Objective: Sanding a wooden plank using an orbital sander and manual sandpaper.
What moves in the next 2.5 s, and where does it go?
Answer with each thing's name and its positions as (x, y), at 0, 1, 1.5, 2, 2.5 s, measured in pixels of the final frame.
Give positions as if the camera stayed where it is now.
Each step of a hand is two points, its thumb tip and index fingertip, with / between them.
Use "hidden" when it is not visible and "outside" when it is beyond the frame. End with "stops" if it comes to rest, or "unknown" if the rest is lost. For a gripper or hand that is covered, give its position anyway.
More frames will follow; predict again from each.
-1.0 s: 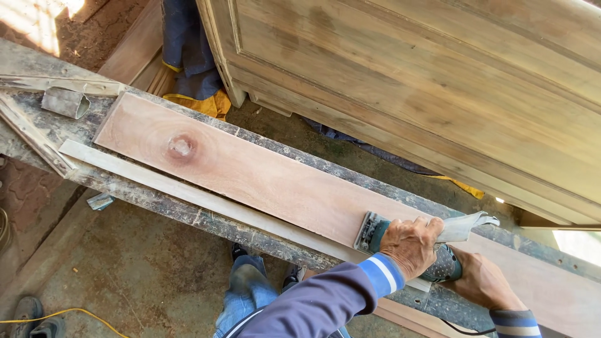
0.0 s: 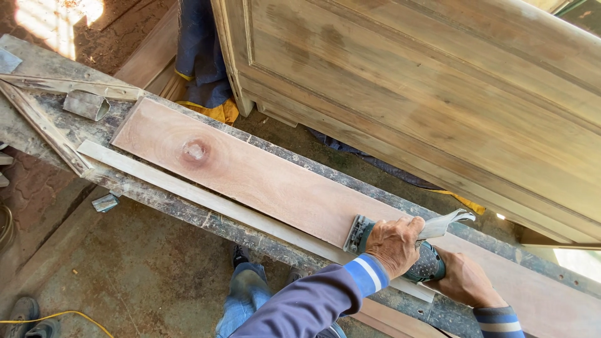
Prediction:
teal orbital sander: (404, 252) (367, 233) (346, 218) (318, 205) (285, 189)
folded pale sandpaper sheet: (441, 224) (387, 191) (361, 173) (328, 157) (294, 139)
left hand: (414, 240)/(418, 226) (371, 204)/(367, 197) (345, 188)/(341, 182) (315, 169)/(309, 168) (281, 149)/(276, 150)
right hand: (421, 282)/(425, 257) (389, 259)/(391, 239) (363, 242)/(362, 210) (338, 225)/(336, 200) (308, 209)/(309, 189)

